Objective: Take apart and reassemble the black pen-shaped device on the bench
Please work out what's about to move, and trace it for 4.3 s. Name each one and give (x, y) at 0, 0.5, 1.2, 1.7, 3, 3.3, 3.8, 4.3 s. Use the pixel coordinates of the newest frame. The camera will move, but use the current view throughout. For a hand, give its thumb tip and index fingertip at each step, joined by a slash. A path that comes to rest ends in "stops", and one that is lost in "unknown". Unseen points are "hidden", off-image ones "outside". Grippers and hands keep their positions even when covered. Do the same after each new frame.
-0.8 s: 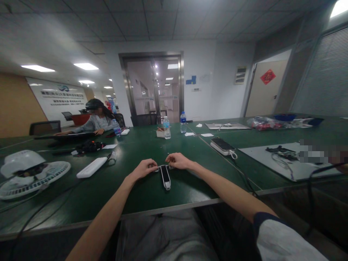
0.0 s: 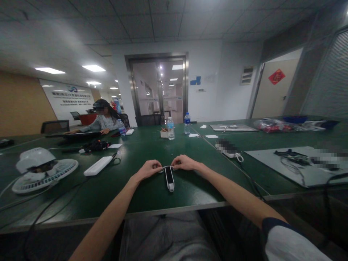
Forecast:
right hand: (174, 167)/(172, 166) (176, 163)/(173, 163) (177, 161)/(175, 162) (174, 164)/(173, 164) (174, 164)/(173, 165) (168, 151)/(168, 151) (167, 150)/(167, 150) (167, 159)/(166, 160)

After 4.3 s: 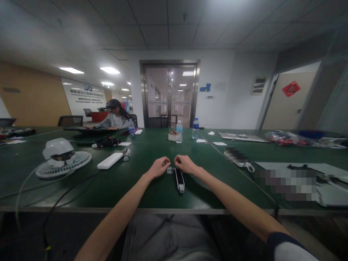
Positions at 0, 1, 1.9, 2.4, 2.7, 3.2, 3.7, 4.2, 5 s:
right hand: (176, 161)/(175, 162) (185, 167)/(184, 167) (184, 168)/(182, 168) (182, 168)/(181, 167) (189, 158)/(187, 156) (188, 160)/(188, 160) (183, 169)/(182, 167) stops

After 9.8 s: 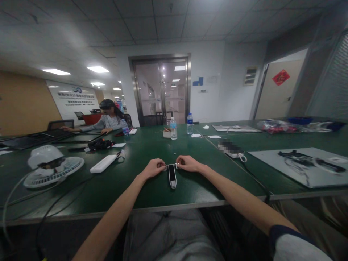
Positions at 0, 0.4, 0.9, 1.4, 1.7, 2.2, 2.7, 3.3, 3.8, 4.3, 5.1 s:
left hand: (165, 167)/(165, 167) (165, 167)/(165, 167) (165, 167)/(165, 167) (165, 167)/(165, 167) (165, 167)/(165, 167) (163, 167)/(165, 167) (163, 164)/(164, 164) (166, 161)/(167, 160) (164, 167)/(164, 165) stops
right hand: (177, 166)/(177, 165) (178, 166)/(178, 165) (177, 163)/(177, 162) (178, 165)/(177, 165) (178, 165)/(177, 164) (179, 156)/(178, 155) (174, 155)/(174, 156) (166, 161)/(166, 160) (173, 162)/(173, 161) (177, 166)/(177, 165) (178, 167)/(177, 165)

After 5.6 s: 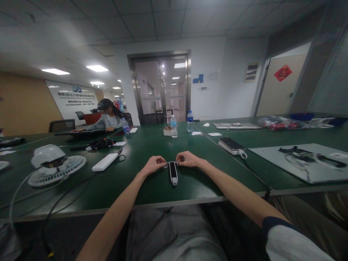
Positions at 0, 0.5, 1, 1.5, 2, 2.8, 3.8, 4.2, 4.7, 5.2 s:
black and silver elongated device with metal hinge bracket: (173, 173) (174, 173) (173, 174) (173, 172) (173, 174) (172, 174) (192, 145) (197, 139) stops
right hand: (179, 164)/(178, 163) (179, 164)/(178, 163) (179, 164)/(178, 163) (179, 165)/(178, 163) (179, 164)/(178, 163) (179, 165)/(178, 163) (191, 143)/(189, 142) (193, 140)/(193, 141) stops

